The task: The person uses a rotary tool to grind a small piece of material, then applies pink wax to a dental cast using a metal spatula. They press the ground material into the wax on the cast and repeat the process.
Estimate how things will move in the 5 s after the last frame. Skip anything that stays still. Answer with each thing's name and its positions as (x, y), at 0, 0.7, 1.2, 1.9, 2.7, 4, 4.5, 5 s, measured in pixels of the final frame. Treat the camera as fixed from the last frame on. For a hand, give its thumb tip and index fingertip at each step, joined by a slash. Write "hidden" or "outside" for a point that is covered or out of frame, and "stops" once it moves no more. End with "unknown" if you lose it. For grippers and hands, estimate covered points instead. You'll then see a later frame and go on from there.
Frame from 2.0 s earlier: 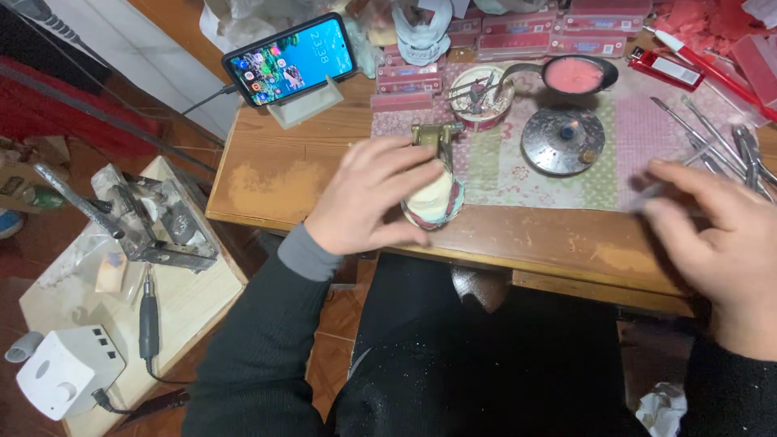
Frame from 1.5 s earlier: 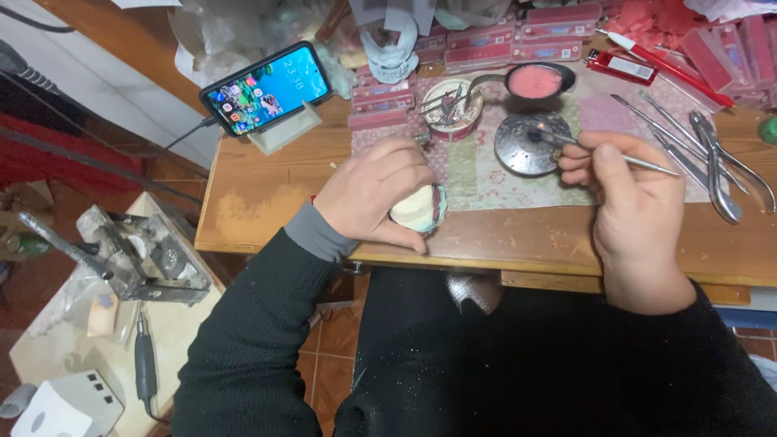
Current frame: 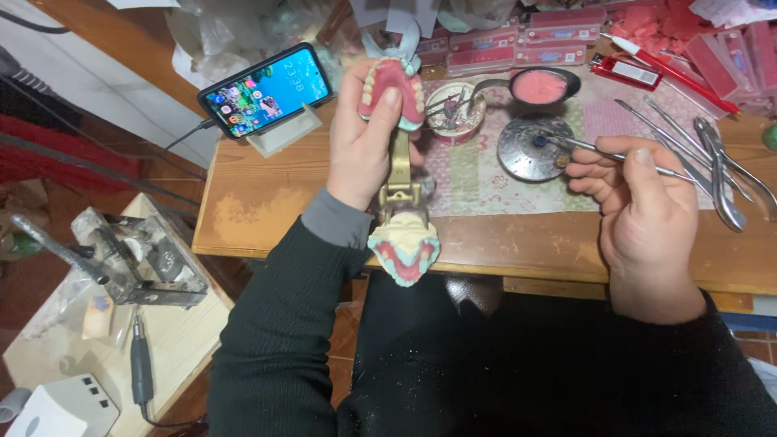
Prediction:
brass articulator with dental casts: (399, 176) (427, 242) (429, 236) (431, 236) (429, 236) (427, 258) stops
metal wax spatula: (619, 158) (641, 108) (623, 119) (623, 110) (621, 116) (608, 148) (607, 149) (562, 204)
left hand: (393, 96)/(386, 65) (449, 182)/(460, 155) (452, 176)/(465, 138) (453, 176)/(464, 138) (449, 178)/(463, 151) (447, 203)/(464, 182) (447, 205)/(465, 185) (445, 211)/(463, 193)
right hand: (641, 148)/(611, 143) (663, 101)/(643, 93) (637, 110)/(619, 105) (657, 94)/(624, 98) (646, 106)/(623, 104) (637, 137)/(610, 137) (638, 140)/(611, 138) (597, 192)/(570, 194)

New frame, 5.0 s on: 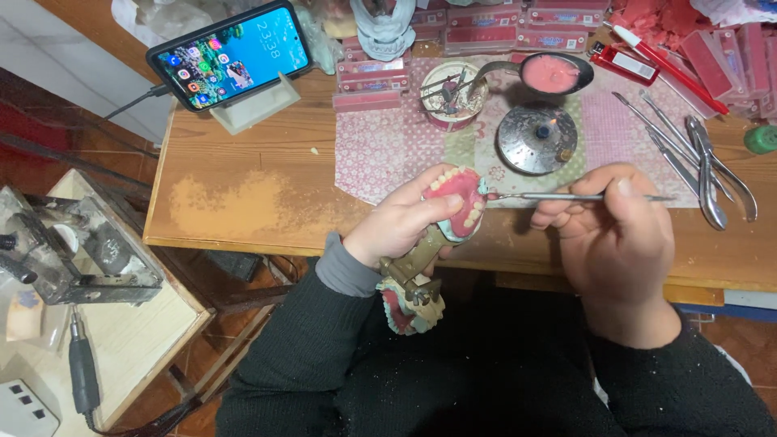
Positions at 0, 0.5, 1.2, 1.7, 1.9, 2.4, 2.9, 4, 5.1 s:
metal wax spatula: (580, 197) (579, 244) (575, 244) (579, 247) (572, 251) (570, 249) (570, 249) (579, 252) (579, 258)
right hand: (619, 185)/(592, 186) (583, 256)/(567, 250) (581, 249)/(566, 249) (592, 248)/(574, 247) (580, 256)/(562, 251) (571, 257)/(559, 249) (569, 256)/(555, 245) (579, 258)/(565, 252) (581, 263)/(570, 257)

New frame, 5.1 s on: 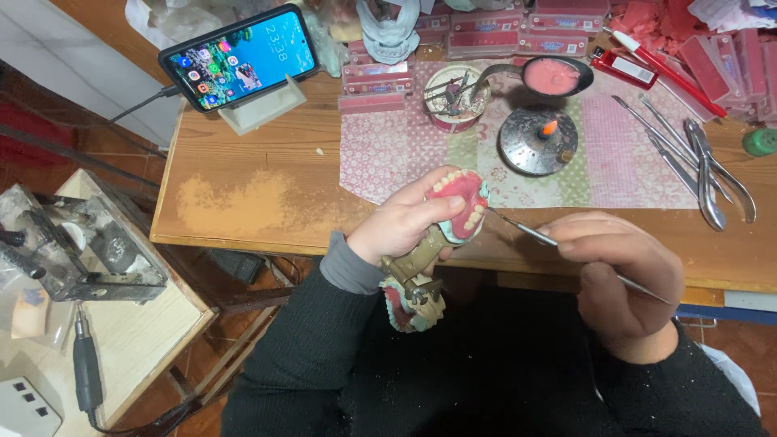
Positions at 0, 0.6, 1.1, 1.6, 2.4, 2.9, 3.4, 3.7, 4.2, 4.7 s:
brass articulator with dental casts: (426, 249) (433, 253) (418, 259) (255, 269) (234, 241) (360, 194) (358, 176) (378, 174) (417, 203) (408, 222)
metal wax spatula: (579, 255) (660, 128) (634, 177) (618, 183) stops
small ivory artificial tooth: (319, 152) (319, 152) (319, 152) (319, 152) hidden hidden hidden hidden (478, 183) (428, 208)
left hand: (454, 203)/(473, 182) (460, 204)/(478, 186) (430, 205)/(447, 193) (204, 213)/(229, 183) (148, 195)/(178, 192) (290, 147)/(299, 146) (272, 122)/(248, 107) (303, 128)/(267, 109) (389, 175)/(346, 130) (415, 212)/(383, 166)
right hand: (581, 260)/(571, 254) (665, 129)/(646, 116) (637, 181)/(636, 170) (450, 219)/(456, 208) (324, 152)/(327, 146) (460, 193)/(452, 182) (490, 208)/(488, 198) (491, 208)/(492, 196) (480, 204)/(483, 184) (414, 226)/(418, 205)

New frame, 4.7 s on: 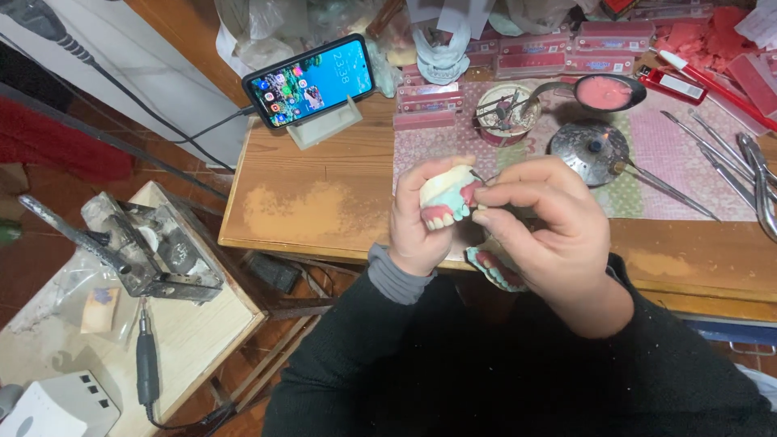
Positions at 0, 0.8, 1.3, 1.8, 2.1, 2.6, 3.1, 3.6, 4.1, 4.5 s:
brass articulator with dental casts: (464, 218) (469, 226) (472, 231) stops
small ivory artificial tooth: (481, 208) (482, 217) (497, 225) stops
left hand: (469, 210)/(444, 165) (484, 219)/(454, 174) (487, 225)/(462, 183) (488, 233)/(463, 187) (487, 231)/(463, 186) (487, 228)/(464, 187) (488, 230)/(466, 187) (490, 233)/(470, 188) (491, 229)/(472, 188) (491, 225)/(473, 188)
right hand: (477, 217)/(483, 197) (481, 226)/(487, 202) (488, 234)/(502, 224) (489, 232)/(501, 226) (488, 233)/(499, 228) (489, 234)/(497, 228) (488, 236)/(501, 229) stops

